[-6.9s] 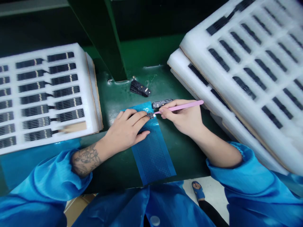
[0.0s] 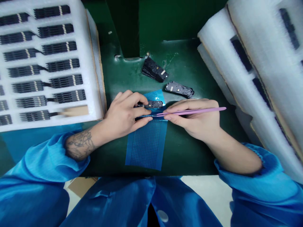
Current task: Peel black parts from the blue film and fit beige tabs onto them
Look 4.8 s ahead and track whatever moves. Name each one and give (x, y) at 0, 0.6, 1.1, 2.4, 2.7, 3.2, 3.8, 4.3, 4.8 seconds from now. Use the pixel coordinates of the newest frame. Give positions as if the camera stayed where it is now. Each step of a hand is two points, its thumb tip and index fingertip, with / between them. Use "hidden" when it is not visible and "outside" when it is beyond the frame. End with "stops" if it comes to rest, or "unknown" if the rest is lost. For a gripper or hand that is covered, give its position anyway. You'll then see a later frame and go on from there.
pink tweezers: (189, 112) (201, 103) (200, 101) (165, 111) (182, 111) (178, 117) (186, 108) (186, 92) (192, 94)
flat black plate: (151, 105) (152, 106) (153, 106) (152, 109) (168, 103) (163, 110) (165, 110) (168, 92) hidden
stack of black plates: (179, 90) (179, 90) (179, 90) (179, 90) (179, 90) (179, 90) (178, 91) (176, 92) (176, 96)
left hand: (151, 119)/(149, 113) (151, 120)/(149, 113) (150, 121)/(150, 112) (150, 125)/(151, 114) (149, 124)/(149, 114) (147, 116)/(150, 107) (160, 118)/(159, 114) (168, 96)/(166, 91) (165, 96)/(166, 94)
right hand: (164, 117)/(166, 113) (171, 105)/(174, 103) (170, 103)/(173, 103) (162, 116)/(157, 113) (168, 113)/(169, 113) (169, 115)/(169, 118) (173, 113)/(176, 112) (182, 93)/(178, 94) (187, 99)/(184, 98)

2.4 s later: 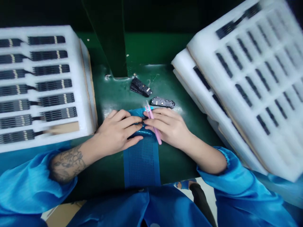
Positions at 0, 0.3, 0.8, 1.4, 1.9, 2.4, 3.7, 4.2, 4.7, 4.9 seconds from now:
pink tweezers: (153, 123) (167, 122) (164, 127) (169, 120) (169, 105) (174, 107) (175, 109) (179, 105) (178, 106) (182, 106)
flat black plate: (142, 121) (155, 115) (151, 121) (153, 121) (154, 106) hidden hidden hidden hidden hidden
stack of black plates: (162, 103) (162, 103) (162, 103) (161, 104) (160, 106) (161, 110) (161, 110) (159, 106) stops
left hand: (141, 136)/(141, 126) (140, 135)/(140, 126) (138, 128)/(140, 119) (149, 128)/(149, 125) (155, 109)/(152, 105) (152, 109)/(153, 107) (151, 113)/(154, 110) (148, 110)/(149, 110) (146, 108)/(148, 109) (149, 109)/(150, 109)
right hand: (151, 127)/(146, 125) (156, 124)/(157, 124) (157, 126)/(157, 128) (160, 124)/(162, 123) (166, 106)/(163, 107) (170, 111)/(168, 111) (167, 116)/(172, 110) (168, 112)/(177, 106) (166, 114)/(175, 109) (168, 109)/(176, 108)

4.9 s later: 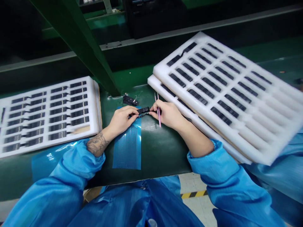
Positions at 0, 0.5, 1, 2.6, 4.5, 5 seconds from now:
pink tweezers: (159, 110) (156, 110) (157, 112) (155, 108) (147, 123) (145, 119)
stack of black plates: (142, 111) (143, 114) (141, 106) (137, 119) (78, 133) (78, 133)
left hand: (136, 115)/(137, 115) (141, 119)/(140, 117) (140, 109)/(134, 107) (132, 129)/(136, 122) (76, 126)/(79, 126) (77, 127)/(72, 124)
right hand: (150, 114)/(154, 112) (150, 114)/(155, 111) (152, 111)/(153, 112) (148, 111)/(151, 108) (141, 128)/(141, 122) (141, 126)/(140, 120)

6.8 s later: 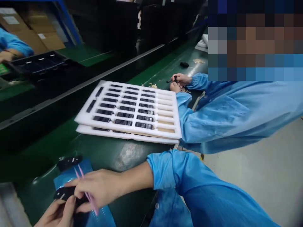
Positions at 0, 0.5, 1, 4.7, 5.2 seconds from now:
pink tweezers: (87, 190) (84, 190) (84, 183) (96, 162) (99, 164)
stack of black plates: (69, 194) (65, 196) (64, 193) (78, 178) (87, 174)
right hand: (72, 218)/(82, 194) (80, 196)/(81, 198) (78, 192)/(83, 193) (90, 174)/(95, 169) (92, 174)/(97, 168)

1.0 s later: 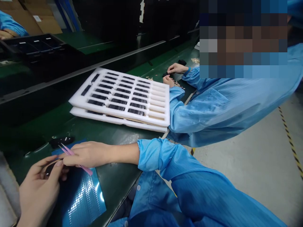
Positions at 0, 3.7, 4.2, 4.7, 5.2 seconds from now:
pink tweezers: (76, 160) (88, 144) (91, 144) (97, 134) (97, 140)
stack of black plates: (56, 167) (70, 156) (79, 153) (75, 154) (76, 154)
right hand: (69, 166)/(74, 168) (82, 154)/(87, 149) (83, 153)/(89, 147) (92, 132)/(85, 134) (86, 142)/(83, 143)

